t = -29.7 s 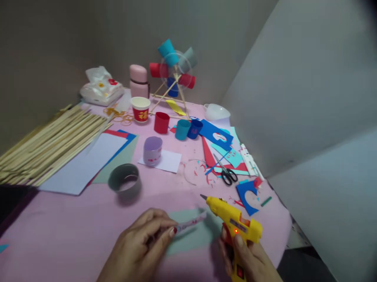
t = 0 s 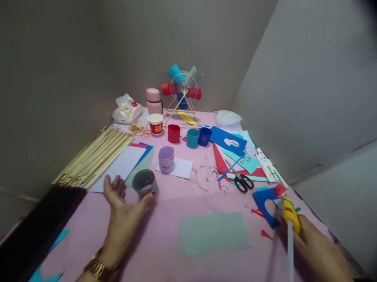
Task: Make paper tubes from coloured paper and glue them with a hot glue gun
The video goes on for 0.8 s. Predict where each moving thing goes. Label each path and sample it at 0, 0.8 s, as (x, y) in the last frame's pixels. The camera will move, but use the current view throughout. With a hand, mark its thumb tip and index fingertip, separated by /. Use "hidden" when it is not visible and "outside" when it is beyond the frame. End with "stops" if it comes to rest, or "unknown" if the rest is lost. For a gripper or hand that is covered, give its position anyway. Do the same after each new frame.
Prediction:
yellow hot glue gun: (290, 213) (277, 209)
grey-green paper tube: (144, 184) (197, 243)
long translucent glue stick: (290, 251) (253, 250)
left hand: (150, 187)/(109, 173) (203, 260)/(193, 209)

